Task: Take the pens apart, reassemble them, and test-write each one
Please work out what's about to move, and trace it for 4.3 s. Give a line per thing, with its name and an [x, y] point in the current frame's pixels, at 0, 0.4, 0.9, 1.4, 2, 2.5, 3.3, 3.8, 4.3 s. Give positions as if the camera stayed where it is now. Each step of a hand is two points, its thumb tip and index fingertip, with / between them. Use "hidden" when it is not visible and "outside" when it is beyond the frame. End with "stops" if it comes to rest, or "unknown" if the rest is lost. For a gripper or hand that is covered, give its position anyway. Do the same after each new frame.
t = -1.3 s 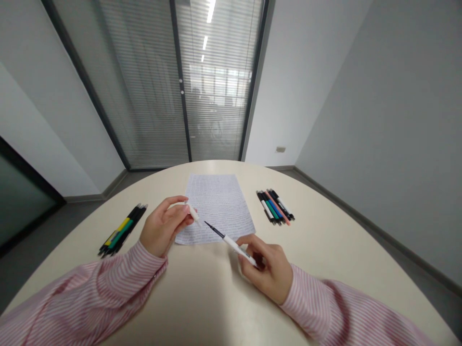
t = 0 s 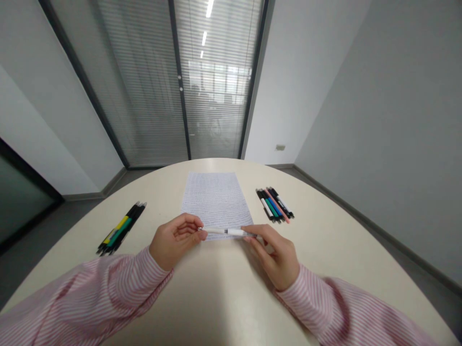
white pen barrel: [242, 234] [241, 238] [242, 243] [241, 244] [242, 248] [238, 245] [254, 246] [261, 225] [282, 238]
white pen grip section: [213, 231] [213, 232] [215, 235] [215, 237] [214, 238] [212, 235] [227, 258] [242, 237] [271, 255]
left hand: [206, 232]/[199, 227] [206, 234]/[202, 229] [207, 237]/[203, 232] [207, 238]/[204, 233] [207, 239]/[203, 233] [206, 236]/[201, 229] [214, 263]/[211, 271] [216, 255]/[220, 249] [217, 257]/[223, 262]
right hand: [250, 237]/[243, 232] [251, 236]/[245, 242] [240, 247]/[240, 243] [242, 245]/[242, 250] [236, 251]/[239, 247] [241, 247]/[238, 253] [255, 226]/[260, 242] [268, 210]/[264, 217] [292, 200]/[298, 225]

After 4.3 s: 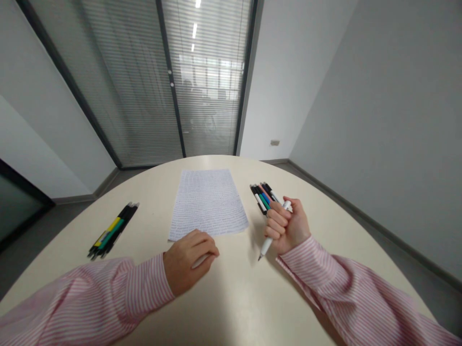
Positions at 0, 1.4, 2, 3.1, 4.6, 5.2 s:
white pen barrel: [275, 231] [266, 216] [265, 217] [285, 213] [288, 208] [282, 194]
white pen grip section: [265, 248] [247, 228] [249, 227] hidden hidden hidden
left hand: [212, 253]/[218, 257] [233, 248]/[242, 234] [234, 248]/[242, 235] [233, 249]/[241, 234] [227, 316]/[243, 334] [226, 318]/[245, 336]
right hand: [285, 194]/[290, 218] [241, 219]/[251, 227] [243, 221]/[252, 229] [249, 211]/[258, 220] [308, 178]/[293, 199] [289, 196]/[290, 198]

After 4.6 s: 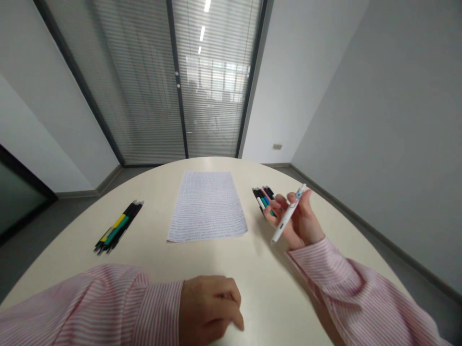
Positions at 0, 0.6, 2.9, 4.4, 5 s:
white pen barrel: [289, 213] [284, 199] [280, 202] stops
sheet of paper: [208, 205] [208, 205] [229, 258] [226, 265] [226, 265]
black pen barrel: hidden hidden hidden [141, 232] [230, 228]
left hand: [227, 315]/[243, 332] [227, 316]/[244, 334] [214, 253]/[222, 238] [160, 199]/[155, 200] [201, 222]/[198, 225]
right hand: [310, 186]/[294, 205] [290, 202]/[292, 203] [212, 339]/[201, 324] [238, 247]/[230, 249] [242, 232]/[241, 226]

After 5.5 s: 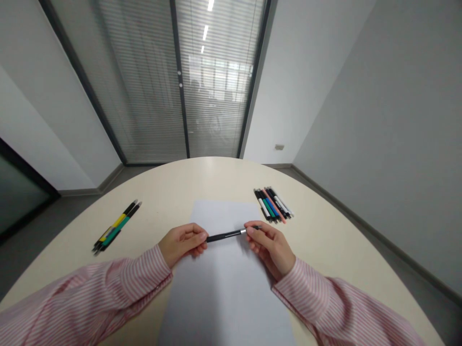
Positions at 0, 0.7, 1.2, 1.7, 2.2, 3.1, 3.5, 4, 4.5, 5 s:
black pen barrel: [232, 234] [242, 238] [239, 238] [238, 239] [240, 240] [241, 219] [240, 214] [246, 214] [246, 215] [243, 221]
small metal pen tip cone: [204, 236] [210, 246] [207, 242] [203, 243] [207, 245] [208, 224] [203, 219] [201, 223] stops
small pen spring: hidden hidden hidden hidden hidden hidden hidden [219, 217] [218, 219] [212, 226]
thin ballpoint refill: hidden hidden hidden hidden hidden hidden hidden [217, 217] [217, 219] [212, 226]
left hand: [209, 237]/[205, 239] [211, 251]/[209, 246] [203, 239]/[207, 247] [206, 243]/[206, 235] [207, 241]/[204, 249] [207, 224]/[205, 226] [205, 217]/[195, 222] [200, 224]/[201, 224] [199, 224]/[205, 212] [202, 226]/[203, 227]
right hand: [247, 228]/[245, 226] [240, 232]/[233, 237] [237, 237]/[232, 236] [239, 236]/[233, 236] [239, 236]/[233, 236] [239, 216]/[234, 217] [236, 211]/[234, 212] [242, 211]/[241, 212] [241, 210]/[240, 212] [232, 224]/[236, 221]

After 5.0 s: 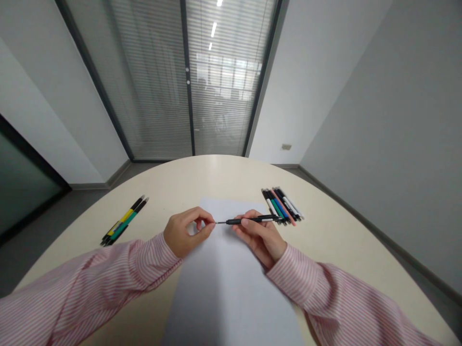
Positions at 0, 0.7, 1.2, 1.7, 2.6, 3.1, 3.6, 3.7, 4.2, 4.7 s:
black pen barrel: [254, 220] [255, 222] [264, 219] [262, 220] [261, 221] [265, 219] [265, 217] [266, 217] [266, 219] [244, 235]
thin ballpoint refill: [221, 223] [220, 224] [234, 214] [230, 213] [221, 217] [218, 211] [227, 235] stops
left hand: [211, 223]/[212, 224] [210, 224]/[213, 222] [208, 222]/[207, 224] [215, 228]/[211, 232] [211, 216]/[210, 217] [205, 212]/[204, 211] [218, 255]/[227, 252] [219, 254]/[227, 251] [220, 251]/[224, 252] [219, 250]/[223, 250]
right hand: [242, 222]/[246, 219] [243, 224]/[238, 217] [256, 219]/[255, 214] [254, 219]/[253, 214] [250, 224]/[247, 218] [255, 220]/[251, 213] [252, 213]/[253, 208] [253, 213]/[253, 208] [248, 216]/[248, 212] [249, 229]/[236, 218]

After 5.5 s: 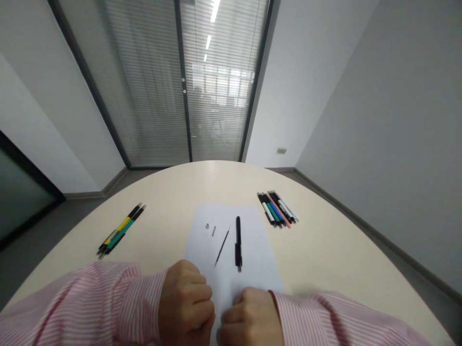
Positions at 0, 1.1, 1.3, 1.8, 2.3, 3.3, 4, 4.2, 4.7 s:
black pen barrel: [238, 243] [237, 242] [238, 243] [244, 217] [248, 221] [239, 228] stops
thin ballpoint refill: [222, 246] [222, 246] [222, 246] [227, 254] [210, 210] [214, 226] [214, 222] [217, 216] [216, 218]
left hand: [213, 306]/[197, 322] [214, 318]/[196, 326] [218, 292]/[205, 296] [211, 250]/[211, 255] [193, 213]/[193, 212] [202, 225]/[208, 225] [210, 234]/[209, 212] [209, 235]/[214, 224] [207, 226]/[206, 225]
right hand: outside [231, 238]/[233, 244] [232, 240]/[236, 244] [244, 220]/[246, 211] [244, 220]/[244, 221] [234, 231]/[234, 230] stops

